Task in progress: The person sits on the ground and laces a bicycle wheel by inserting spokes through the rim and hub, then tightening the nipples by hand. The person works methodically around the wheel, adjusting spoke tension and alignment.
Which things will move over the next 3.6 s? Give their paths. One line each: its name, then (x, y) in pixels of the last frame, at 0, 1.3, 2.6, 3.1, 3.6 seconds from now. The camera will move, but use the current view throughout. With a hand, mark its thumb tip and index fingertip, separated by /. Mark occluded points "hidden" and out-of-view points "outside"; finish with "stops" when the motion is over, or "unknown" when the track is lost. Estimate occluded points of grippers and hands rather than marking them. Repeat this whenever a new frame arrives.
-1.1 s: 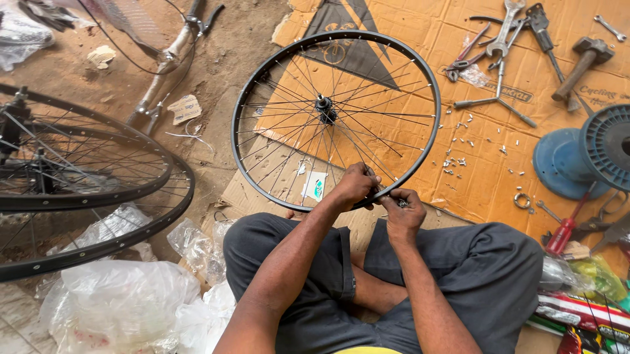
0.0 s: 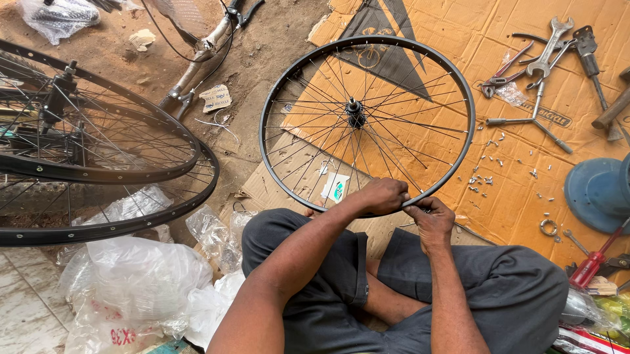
black spoked bicycle wheel: (366, 126) (372, 124) (361, 129) (351, 127) (351, 133)
left hand: (410, 196)/(401, 200) (416, 194)/(409, 195) (395, 198)/(389, 192) (378, 193)/(378, 186) (377, 205)/(370, 204)
right hand: (407, 207)/(412, 203) (415, 205)/(420, 201) (394, 211)/(397, 210) (432, 210)/(431, 205) (424, 204)/(423, 199)

